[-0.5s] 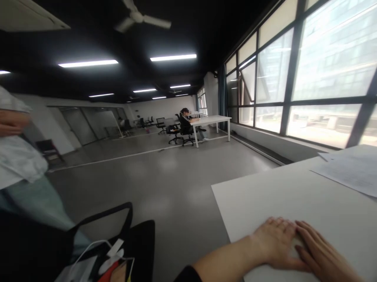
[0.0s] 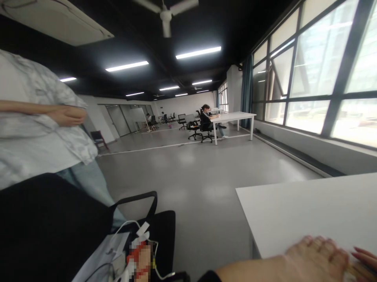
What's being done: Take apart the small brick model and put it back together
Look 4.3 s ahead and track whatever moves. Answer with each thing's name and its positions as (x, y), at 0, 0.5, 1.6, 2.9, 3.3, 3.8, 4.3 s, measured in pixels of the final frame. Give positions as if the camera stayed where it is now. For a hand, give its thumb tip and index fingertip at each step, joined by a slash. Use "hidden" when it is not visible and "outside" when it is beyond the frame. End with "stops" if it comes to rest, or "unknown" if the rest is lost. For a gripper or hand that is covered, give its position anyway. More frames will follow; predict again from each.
left hand: outside/(348, 251) outside outside outside outside outside outside

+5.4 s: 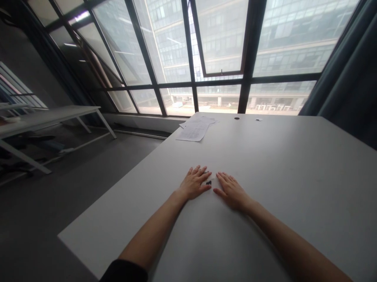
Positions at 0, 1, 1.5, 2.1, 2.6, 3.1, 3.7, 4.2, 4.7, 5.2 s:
pile of small toy bricks: (207, 181) (205, 176) (205, 176) (205, 174) (208, 177) (248, 181) (252, 181) (254, 175) (255, 175) (251, 175)
left hand: (210, 186)/(211, 172) (245, 258)/(256, 206) unknown
right hand: (214, 189)/(216, 175) outside/(273, 225) outside/(267, 224) (268, 243)/(265, 236) (203, 195)/(210, 169) (241, 196)/(246, 173) (248, 196)/(251, 170) (249, 187)/(256, 168) (249, 183)/(253, 168) (255, 180)/(258, 167)

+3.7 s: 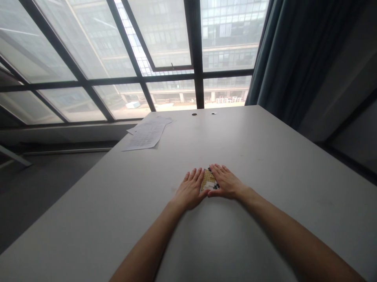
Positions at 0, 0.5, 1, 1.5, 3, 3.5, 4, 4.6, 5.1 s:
pile of small toy bricks: (208, 181) (209, 174) (209, 174) (206, 175) (209, 173) stops
small white brick piece: hidden hidden hidden hidden hidden (211, 181) (205, 201) (202, 200) (202, 206)
left hand: (209, 191)/(204, 170) (211, 182)/(205, 162) (208, 175)/(207, 164) (198, 183)/(197, 173) (198, 176)/(199, 179) (197, 187)/(199, 186) (199, 211)/(206, 205) (202, 205)/(200, 203) (200, 207)/(202, 209)
right hand: (207, 197)/(209, 167) (207, 187)/(213, 164) (207, 182)/(210, 165) (212, 177)/(214, 163) (213, 188)/(209, 182) (213, 186)/(211, 186) (207, 197)/(208, 205) (207, 208)/(203, 209) (203, 210)/(204, 201)

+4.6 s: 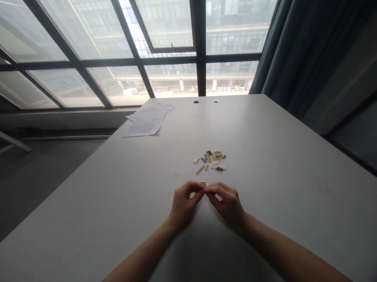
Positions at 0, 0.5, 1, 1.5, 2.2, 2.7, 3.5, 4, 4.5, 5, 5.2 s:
small white brick piece: (204, 186) (204, 191) (205, 189) (206, 188) (206, 187) (207, 190) (206, 189) (207, 189) (207, 188) (206, 193) (208, 194)
left hand: (204, 190)/(202, 189) (202, 192)/(204, 193) (203, 192)/(205, 185) (204, 193)/(201, 192) (203, 191)/(203, 196) (205, 194)/(204, 195) (203, 193)/(202, 192) (203, 193)/(203, 194) (203, 193)/(204, 188) (206, 201)/(211, 186) (206, 202)/(211, 188)
right hand: (209, 193)/(205, 194) (205, 195)/(205, 187) (206, 192)/(207, 186) (210, 188)/(211, 181) (211, 186)/(209, 185) (211, 189)/(211, 185) (208, 190)/(209, 188) (209, 190)/(209, 185) (209, 190)/(210, 185) (210, 191)/(212, 184) (211, 191)/(212, 183)

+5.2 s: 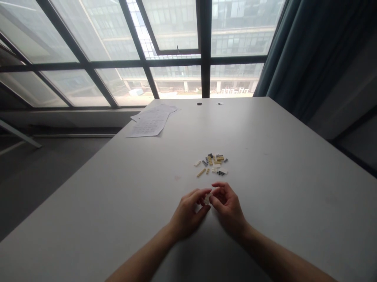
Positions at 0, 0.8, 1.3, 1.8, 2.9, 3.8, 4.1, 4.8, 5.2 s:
small white brick piece: (208, 198) (205, 196) (191, 185) (193, 187) (194, 187) hidden hidden hidden hidden
small white brick piece: hidden hidden hidden hidden hidden (216, 187) (211, 189) (207, 191) (206, 194)
left hand: (206, 207)/(211, 193) (205, 201)/(207, 192) (192, 189)/(191, 181) (193, 193)/(193, 183) (193, 192)/(193, 185) (203, 190)/(203, 182) (204, 192)/(206, 188) (201, 193)/(205, 195) (202, 194)/(203, 195)
right hand: (211, 196)/(213, 187) (207, 198)/(204, 197) (208, 195)/(207, 192) (208, 197)/(206, 195) (217, 165)/(218, 162) (217, 185)/(221, 182) (214, 188)/(215, 184) (209, 194)/(208, 187) (208, 195)/(210, 193)

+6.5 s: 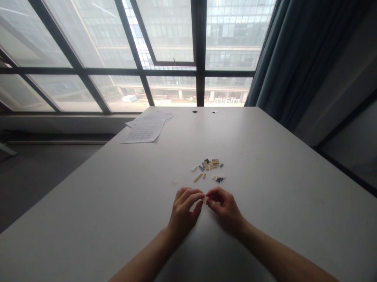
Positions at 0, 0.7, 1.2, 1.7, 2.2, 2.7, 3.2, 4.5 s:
right hand: (206, 200)/(207, 198) (207, 200)/(207, 199) (209, 199)/(206, 198) (209, 199)/(209, 194) (207, 199)/(208, 201) (203, 206)/(205, 210) (204, 205)/(205, 210) (205, 207)/(205, 202)

